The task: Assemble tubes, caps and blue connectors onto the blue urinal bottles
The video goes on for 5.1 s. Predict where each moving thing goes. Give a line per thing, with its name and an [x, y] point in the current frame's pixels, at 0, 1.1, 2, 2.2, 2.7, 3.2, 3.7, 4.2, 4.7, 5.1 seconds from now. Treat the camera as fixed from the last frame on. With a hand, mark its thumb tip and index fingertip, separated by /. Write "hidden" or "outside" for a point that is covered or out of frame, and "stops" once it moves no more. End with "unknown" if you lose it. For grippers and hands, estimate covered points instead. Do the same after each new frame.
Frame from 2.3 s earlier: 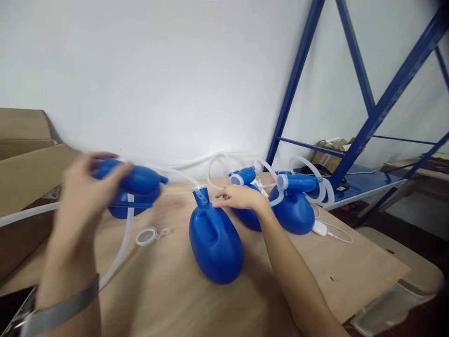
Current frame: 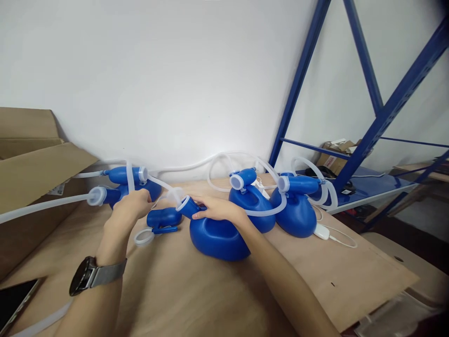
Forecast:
left hand: [157, 201]/[149, 205] [190, 206]/[179, 202] [182, 218]/[174, 212] [181, 218]/[174, 212] [182, 217]/[174, 211] [182, 218]/[175, 213] [181, 219]/[174, 214] [177, 216]/[174, 213] [175, 218]/[174, 213] [172, 218]/[177, 215]
right hand: [191, 219]/[181, 199] [189, 222]/[185, 209] [189, 223]/[180, 198] [189, 223]/[180, 198] [189, 224]/[181, 199] [189, 225]/[180, 201] stops

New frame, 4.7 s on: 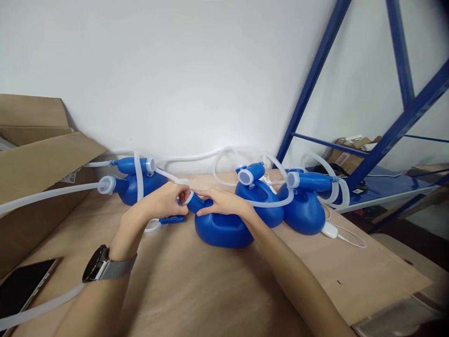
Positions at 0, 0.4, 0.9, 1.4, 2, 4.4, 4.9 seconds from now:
white sealing ring: [189, 198] [188, 198] [189, 204] [193, 208] [193, 210] [195, 205] [192, 213]
long translucent tube with cap: [170, 176] [170, 176] [170, 176] [170, 176] [170, 176] [172, 186] [163, 183]
left hand: [182, 208]/[181, 204] [179, 209]/[184, 206] [179, 213]/[187, 211] [181, 216]/[193, 211] [186, 218]/[193, 218] [197, 212]/[200, 199] [204, 203]/[202, 200]
right hand: [195, 216]/[187, 193] [196, 216]/[185, 193] [201, 219]/[186, 194] [204, 225]/[187, 203] [206, 225]/[188, 203] [205, 226]/[192, 208] [204, 227]/[198, 211]

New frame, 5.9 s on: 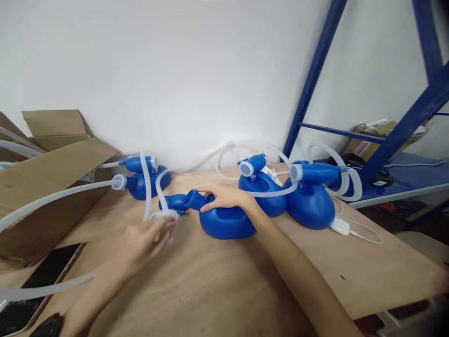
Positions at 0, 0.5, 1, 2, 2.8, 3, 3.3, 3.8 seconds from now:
blue urinal bottle: [227, 219] [221, 219] [219, 219] stops
blue receiver cup with hook handle: [174, 202] [174, 202] [174, 202] [171, 200] [127, 195] [149, 199] [179, 185] [173, 182]
white sealing ring: [156, 218] [156, 218] [156, 218] [143, 216] [82, 196] [111, 176] [151, 176] [149, 173]
white sealing ring: [166, 217] [180, 246] stops
long translucent tube with cap: [161, 197] [174, 208] stops
left hand: [171, 224]/[174, 222] [179, 251]/[188, 247] [156, 219]/[158, 213] [143, 205]/[151, 213] [83, 190]/[86, 187] [116, 172]/[132, 169] [177, 174]/[177, 164] [175, 169]/[169, 160]
right hand: [200, 212]/[190, 190] [199, 212]/[192, 190] [194, 210]/[190, 186] [171, 204]/[172, 196] [136, 182]/[139, 178] [158, 182]/[156, 171] [177, 171]/[177, 158] [180, 146]/[187, 139]

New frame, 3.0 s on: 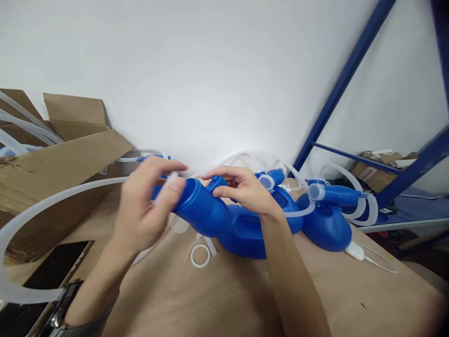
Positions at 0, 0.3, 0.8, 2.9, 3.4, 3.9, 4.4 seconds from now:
blue receiver cup with hook handle: [200, 208] [226, 194] [216, 189] [146, 219] [158, 220] stops
white sealing ring: [170, 180] [200, 183] [192, 178] [162, 206] hidden hidden hidden
white sealing ring: [200, 256] [200, 256] [200, 256] [190, 242] [209, 196] [212, 198] hidden
left hand: [174, 176]/[185, 174] [226, 184]/[222, 173] [216, 177]/[209, 166] [171, 189]/[158, 194] [217, 197]/[218, 205] [222, 201]/[220, 194] [226, 201]/[224, 188]
right hand: [207, 190]/[203, 177] [224, 180]/[221, 166] [229, 155]/[226, 147] [189, 262]/[194, 255] [223, 198]/[214, 193] [239, 222]/[239, 210] [238, 219]/[242, 214]

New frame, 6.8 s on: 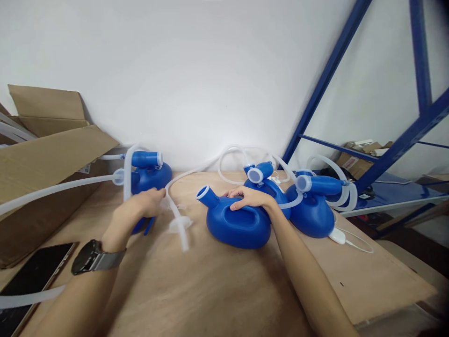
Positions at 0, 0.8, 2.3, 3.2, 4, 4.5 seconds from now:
blue urinal bottle: [237, 222] [237, 221] [265, 233] stops
blue receiver cup with hook handle: [142, 225] [133, 219] [232, 210] [235, 221] [236, 208] [234, 204]
translucent lid with tether: [163, 201] [146, 189] [241, 172] [248, 177] hidden hidden
left hand: [169, 209]/[164, 201] [153, 190]/[146, 185] [236, 254]/[224, 167] [236, 267]/[232, 176] [237, 246]/[220, 160] [242, 242]/[208, 152]
right hand: [229, 210]/[233, 208] [227, 208]/[233, 207] [218, 211]/[230, 154] [224, 221]/[232, 147] [230, 231]/[223, 161] [226, 228]/[229, 157]

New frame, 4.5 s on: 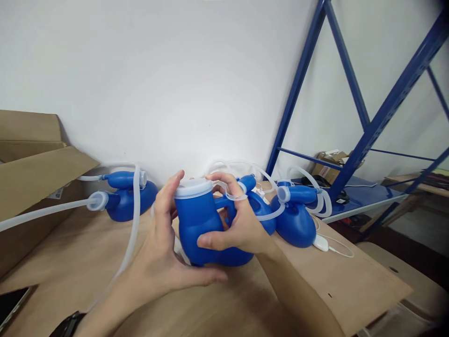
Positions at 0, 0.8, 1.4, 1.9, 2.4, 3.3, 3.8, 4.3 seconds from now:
blue receiver cup with hook handle: [199, 227] [181, 226] [169, 218] [163, 218] [103, 204] [153, 220] [162, 197] [171, 199]
translucent lid with tether: [194, 187] [187, 191] [172, 185] [173, 185] [81, 173] [136, 200] [136, 194] [131, 199]
long translucent tube with cap: [177, 246] [177, 246] [177, 246] [177, 246] [177, 246] [177, 246] [168, 234] [173, 215]
left hand: [220, 264]/[178, 177] [191, 241]/[173, 173] [190, 226]/[158, 167] [185, 227]/[162, 169] [131, 185]/[78, 166] [158, 191]/[154, 198] [154, 186]/[144, 187] [162, 194]/[141, 193]
right hand: [199, 251]/[204, 177] [219, 198]/[217, 198] [205, 209]/[202, 206] [202, 210]/[198, 209] [177, 261]/[170, 243] [202, 213]/[201, 213] [228, 204]/[223, 207] [225, 193]/[213, 196]

